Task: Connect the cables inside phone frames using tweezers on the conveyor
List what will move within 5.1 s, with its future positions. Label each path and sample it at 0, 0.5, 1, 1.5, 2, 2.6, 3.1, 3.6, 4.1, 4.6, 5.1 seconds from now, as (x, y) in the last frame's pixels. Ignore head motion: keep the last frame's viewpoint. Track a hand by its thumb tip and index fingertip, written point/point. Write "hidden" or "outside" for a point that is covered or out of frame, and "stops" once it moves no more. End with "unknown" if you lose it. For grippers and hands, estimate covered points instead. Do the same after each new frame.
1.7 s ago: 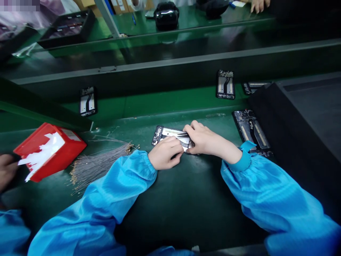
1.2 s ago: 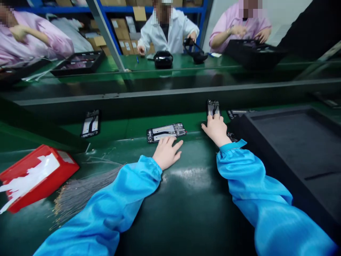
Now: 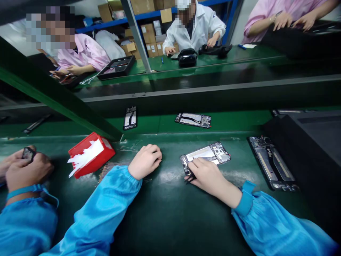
phone frame with black flex cable: (206, 158) (209, 164) (210, 163) (207, 163) (206, 161) (206, 162) (208, 162) (192, 163) stops
black tweezers: hidden hidden hidden (196, 153) (199, 156) (199, 158) (208, 161) (230, 167) (235, 170) (233, 171) (232, 179)
left hand: (161, 159)/(160, 161) (158, 159)/(157, 160) (155, 158)/(154, 159) (181, 162)/(183, 162) (182, 163)/(181, 166) (183, 163)/(180, 167) (177, 162)/(177, 162) (196, 179)/(192, 179) (200, 175)/(199, 176) (200, 177)/(198, 179) (200, 177)/(198, 179)
right hand: (187, 176)/(191, 171) (185, 171)/(188, 160) (185, 172)/(188, 161) (192, 155)/(188, 154) (191, 160)/(189, 159) (190, 161)/(189, 160) (201, 160)/(199, 159) (218, 168)/(217, 169) (221, 172)/(220, 171) (221, 173)/(219, 172) (219, 179)/(216, 179)

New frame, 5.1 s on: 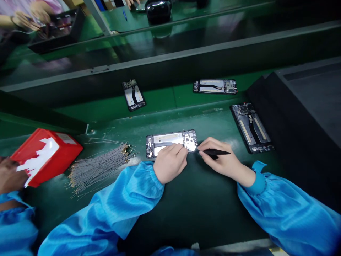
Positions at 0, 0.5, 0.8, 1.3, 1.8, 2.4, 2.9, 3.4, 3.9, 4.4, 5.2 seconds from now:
phone frame with black flex cable: (172, 144) (171, 148) (172, 146) (174, 146) (173, 146) (167, 146) (167, 145) (165, 145) (163, 145) stops
black tweezers: (214, 151) (198, 143) (195, 144) (194, 142) (192, 141) (191, 140) (189, 139) (186, 137) (183, 136) (183, 138) (181, 141)
left hand: (185, 155)/(183, 157) (183, 149)/(183, 150) (183, 148)/(183, 148) (185, 157)/(191, 154) (180, 155)/(188, 152) (179, 155)/(187, 153) (178, 156)/(186, 154) (177, 156)/(183, 157) (177, 156)/(182, 159) (175, 152)/(178, 154) (176, 156)/(175, 162)
right hand: (202, 154)/(199, 154) (199, 146)/(186, 137) (196, 148)/(184, 135) (196, 147)/(185, 134) (197, 148)/(184, 136) (194, 149)/(185, 136) (193, 149)/(185, 137) (190, 150)/(186, 137) (189, 148)/(185, 136) (187, 150)/(184, 138) (186, 149)/(183, 138)

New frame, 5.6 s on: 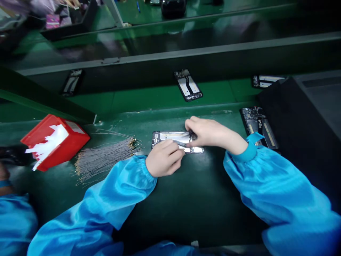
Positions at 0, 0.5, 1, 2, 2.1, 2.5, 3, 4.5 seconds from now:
phone frame with black flex cable: (178, 142) (175, 122) (168, 81) stops
phone frame with black flex cable: (188, 85) (191, 81) (204, 107) (199, 140) (197, 140) (196, 139) (196, 139) (199, 141)
black tweezers: (190, 135) hidden hidden (189, 136) (192, 132) (191, 134) (190, 134) (209, 135)
left hand: (181, 158)/(182, 157) (184, 145)/(188, 135) (149, 123)/(152, 118) (169, 142)/(174, 140) (170, 142)/(174, 143) (173, 141)/(172, 143) (173, 141)/(172, 144) (169, 148)/(170, 147)
right hand: (189, 142)/(189, 131) (189, 95)/(198, 88) (194, 127)/(204, 117) (183, 137)/(181, 138) (185, 134)/(180, 136) (182, 137)/(180, 136) (181, 137)/(180, 137) (199, 136)/(197, 135)

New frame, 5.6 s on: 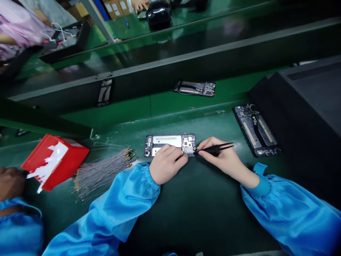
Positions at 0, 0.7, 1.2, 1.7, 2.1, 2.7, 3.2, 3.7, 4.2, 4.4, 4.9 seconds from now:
phone frame with black flex cable: (170, 146) (170, 144) (169, 146) (167, 147) (168, 146) (167, 146) (164, 146) stops
black tweezers: (215, 148) (214, 148) (211, 159) (195, 147) (194, 149) (191, 148) (191, 146) (189, 147) (186, 144) (185, 144) (182, 144)
left hand: (185, 157)/(185, 157) (185, 157)/(185, 158) (187, 157)/(185, 158) (186, 152)/(185, 153) (187, 160)/(189, 160) (180, 160)/(186, 157) (174, 157)/(184, 157) (174, 159)/(184, 157) (172, 157)/(182, 157) stops
right hand: (200, 152)/(204, 153) (199, 153)/(199, 153) (199, 159)/(197, 161) (195, 152)/(184, 142) (196, 152)/(189, 144) (194, 152)/(189, 144) (194, 153)/(191, 145) (192, 153)/(190, 145) (188, 152)/(188, 143) (186, 153)/(187, 142) (185, 152)/(184, 143)

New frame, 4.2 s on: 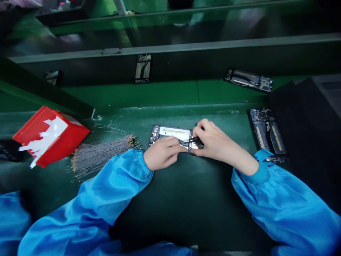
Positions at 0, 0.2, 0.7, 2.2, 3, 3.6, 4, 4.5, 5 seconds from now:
phone frame with black flex cable: (175, 139) (174, 139) (174, 139) (172, 140) (176, 142) (239, 80) stops
phone frame with black flex cable: (143, 68) (143, 68) (143, 68) (143, 68) (143, 68) (171, 64) (178, 88) (184, 139) (198, 151)
black tweezers: (193, 140) (192, 139) (189, 139) (183, 141) (192, 136) (207, 123) (200, 129) (197, 133) (192, 140)
left hand: (178, 151)/(187, 152) (178, 152)/(186, 154) (177, 149)/(184, 151) (178, 146)/(178, 149) (168, 137)/(173, 133) (188, 84)/(183, 79) (187, 112)/(185, 105) (140, 140)/(143, 137) (172, 141)/(174, 142)
right hand: (194, 148)/(195, 139) (192, 149)/(194, 138) (191, 147)/(191, 138) (190, 146)/(187, 135) (186, 146)/(186, 131) (211, 118)/(208, 109) (201, 124)/(198, 115) (174, 151)/(175, 149) (187, 141)/(185, 143)

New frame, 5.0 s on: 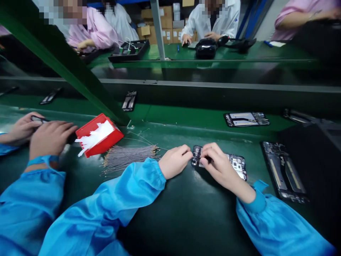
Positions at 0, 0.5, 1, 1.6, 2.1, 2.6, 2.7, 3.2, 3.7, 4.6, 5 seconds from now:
phone frame with black flex cable: (219, 162) (217, 157) (217, 156) (218, 156) (221, 158) (220, 161) (210, 160) (199, 157) stops
black tweezers: (208, 159) (216, 154) (216, 154) (214, 154) (206, 162) (254, 160) (246, 165) (233, 176) (234, 174) (222, 166) (211, 167)
thin gray coaxial cable: hidden hidden hidden hidden hidden (207, 197) (206, 186) hidden hidden hidden hidden
left hand: (188, 157)/(189, 158) (190, 156)/(191, 159) (192, 157)/(192, 158) (192, 157)/(191, 159) (191, 157)/(191, 159) (199, 174)/(198, 175) (200, 175)/(197, 176) (202, 172)/(201, 174) (203, 173)/(201, 175) (203, 167)/(203, 169) (201, 170)/(204, 171)
right hand: (203, 159)/(201, 161) (203, 155)/(203, 155) (202, 154)/(202, 155) (202, 154)/(202, 156) (197, 159)/(197, 162) (243, 160)/(243, 161) (234, 163)/(233, 164) (220, 175)/(218, 172) (221, 176)/(219, 173) (221, 167)/(210, 156) (212, 171)/(205, 154)

